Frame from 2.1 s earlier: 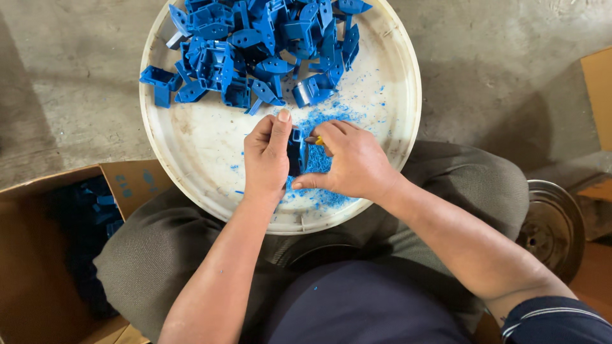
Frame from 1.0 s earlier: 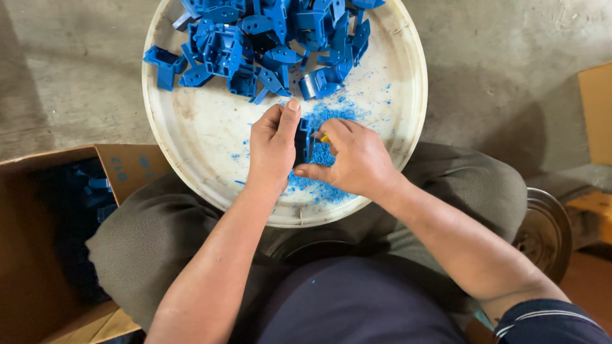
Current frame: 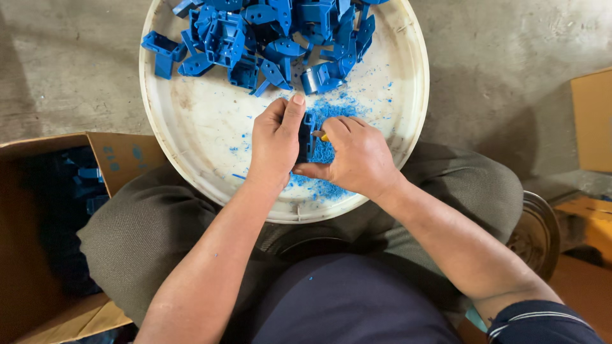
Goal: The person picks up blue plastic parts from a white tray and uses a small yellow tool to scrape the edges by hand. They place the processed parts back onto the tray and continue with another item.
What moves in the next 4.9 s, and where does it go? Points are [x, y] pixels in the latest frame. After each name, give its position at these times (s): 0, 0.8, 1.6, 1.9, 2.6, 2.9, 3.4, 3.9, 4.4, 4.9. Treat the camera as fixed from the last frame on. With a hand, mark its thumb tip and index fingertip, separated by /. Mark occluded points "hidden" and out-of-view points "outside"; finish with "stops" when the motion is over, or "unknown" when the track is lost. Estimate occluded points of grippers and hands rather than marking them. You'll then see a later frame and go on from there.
blue plastic housing part: [306, 138] [301, 135] [302, 123] [303, 121] [309, 143] [306, 146] [293, 129] [298, 133] [300, 133] [304, 133]
yellow utility knife: [325, 138] [324, 149] [333, 138] [332, 140] [330, 121] [324, 127] [331, 134] [324, 137] stops
left hand: [299, 98]/[301, 125] [287, 94]/[291, 123] [275, 99]/[282, 98] [277, 97]/[284, 98] [302, 105]/[301, 121] [303, 104]/[299, 121] [280, 92]/[283, 111] [285, 92]/[288, 111] [288, 93]/[291, 113] [294, 93]/[294, 117]
right hand: [295, 176]/[328, 138] [296, 170]/[325, 151] [305, 148]/[330, 142] [307, 146]/[332, 147] [330, 119]/[338, 120] [325, 125]/[333, 126] [308, 158]/[320, 131] [297, 161]/[319, 135] [299, 161]/[321, 135] [298, 169]/[326, 141]

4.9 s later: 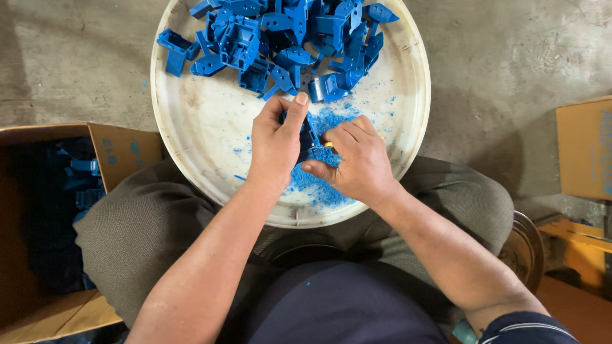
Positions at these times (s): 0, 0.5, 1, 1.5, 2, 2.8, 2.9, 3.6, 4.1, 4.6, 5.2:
blue plastic housing part: [309, 137] [314, 144] [316, 134] [314, 156] [303, 157] [325, 156] [306, 157] [298, 151] [303, 155] [300, 156] [293, 153]
yellow utility knife: [330, 144] [333, 156] [356, 147] [344, 163] [352, 139] [353, 164] [359, 182] [326, 169] [313, 179] [317, 176] [317, 169]
left hand: [302, 98]/[300, 122] [316, 104]/[307, 127] [309, 91]/[311, 112] [322, 116]/[317, 136] [297, 123]/[293, 140] [314, 134]/[320, 143] [298, 130]/[303, 140] [295, 130]/[292, 136] [296, 134]/[292, 140] [294, 135]/[288, 140] [287, 134]/[282, 138]
right hand: [301, 171]/[330, 146] [302, 176]/[340, 161] [321, 162]/[343, 142] [321, 170]/[315, 162] [326, 134]/[331, 140] [339, 159]/[338, 142] [359, 172]/[348, 148] [336, 183]/[321, 168] [319, 191]/[304, 180] [325, 188]/[314, 167] [323, 184]/[314, 163]

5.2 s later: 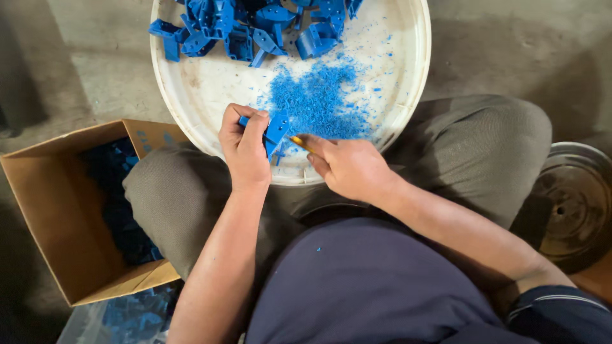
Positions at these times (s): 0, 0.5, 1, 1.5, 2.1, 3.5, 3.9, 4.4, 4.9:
blue plastic housing part: [274, 133] [275, 131] [269, 39] [287, 46] [254, 67] [266, 78] [302, 65] [275, 80] [281, 90]
yellow utility knife: [303, 144] [301, 154] [317, 65] [331, 76] [301, 99] [318, 109] [336, 67] [321, 90] [309, 100]
left hand: [263, 114]/[259, 120] [264, 113]/[258, 117] [241, 35]/[239, 21] [291, 60]/[267, 40] [234, 25]/[231, 51] [253, 45]/[244, 61] [293, 52]/[303, 50] [311, 113]/[290, 54] [303, 124]/[303, 77]
right hand: [311, 160]/[300, 138] [304, 169]/[297, 150] [311, 80]/[290, 64] [326, 66]/[324, 81] [311, 115]/[296, 85] [322, 125]/[315, 110] [320, 81]/[330, 94] [329, 96]/[319, 79] [317, 111]/[317, 90]

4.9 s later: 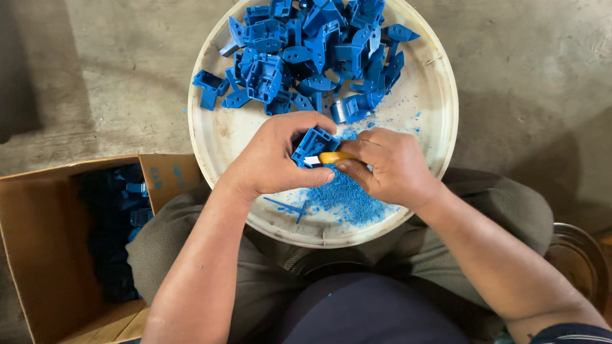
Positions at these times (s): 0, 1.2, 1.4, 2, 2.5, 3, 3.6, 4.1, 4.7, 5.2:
yellow utility knife: [335, 158] [332, 145] [332, 140] [339, 149] [335, 148] [335, 147] [340, 145] [338, 146] stops
left hand: [330, 180]/[334, 139] [354, 159]/[331, 127] [357, 156]/[325, 122] [345, 172]/[327, 124] [345, 169]/[327, 128] [346, 169]/[328, 130] [332, 153]/[322, 118] [330, 156]/[326, 119] [329, 157]/[325, 121] [329, 156]/[325, 124]
right hand: [340, 168]/[343, 150] [352, 161]/[341, 134] [351, 159]/[341, 134] [347, 159]/[341, 145] [346, 159]/[340, 140] [349, 162]/[341, 141] [347, 149]/[344, 143] [343, 147]/[348, 150] stops

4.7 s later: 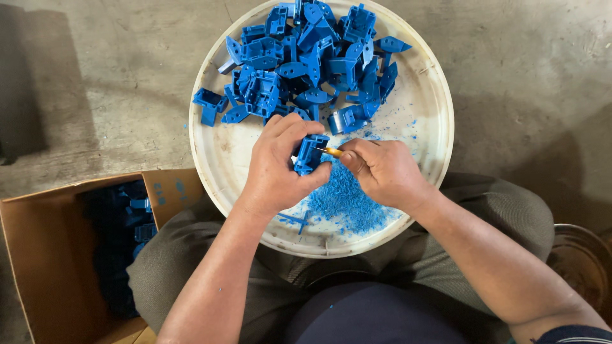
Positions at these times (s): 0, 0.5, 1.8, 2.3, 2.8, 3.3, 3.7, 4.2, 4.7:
left hand: [326, 166]/[320, 131] [325, 164]/[320, 133] [351, 167]/[315, 131] [347, 163]/[319, 138] [344, 165]/[314, 129] [340, 176]/[319, 137] [341, 173]/[320, 138] [340, 172]/[319, 139] [335, 174]/[323, 139]
right hand: [341, 156]/[345, 156] [338, 156]/[341, 155] [349, 165]/[337, 161] [340, 168]/[332, 161] [341, 161]/[335, 143] [344, 163]/[334, 143] [348, 167]/[334, 143] [346, 165]/[334, 143] [341, 164]/[332, 162]

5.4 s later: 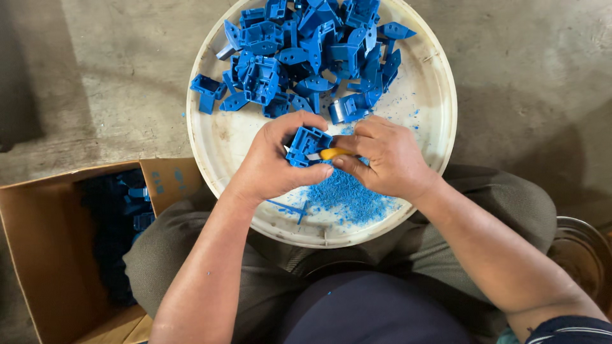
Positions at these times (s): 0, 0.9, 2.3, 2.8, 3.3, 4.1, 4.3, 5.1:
blue plastic housing part: [308, 147] [305, 144] [310, 150] [311, 150] [360, 208] [358, 210] [358, 235] [358, 229]
yellow utility knife: [333, 153] [327, 147] [329, 151] [380, 115] [375, 204] [387, 188] [375, 192] [376, 191]
left hand: [328, 172]/[325, 132] [340, 168]/[323, 128] [341, 173]/[321, 128] [336, 170]/[321, 122] [352, 208]/[356, 180] [365, 240]/[355, 215] [366, 236]/[359, 220] [355, 229]/[354, 210]
right hand: [335, 164]/[335, 146] [341, 159]/[332, 138] [334, 152]/[333, 153] [362, 127]/[361, 117] [358, 214]/[365, 182] [370, 198]/[364, 187] [366, 202]/[353, 192] [362, 198]/[352, 191]

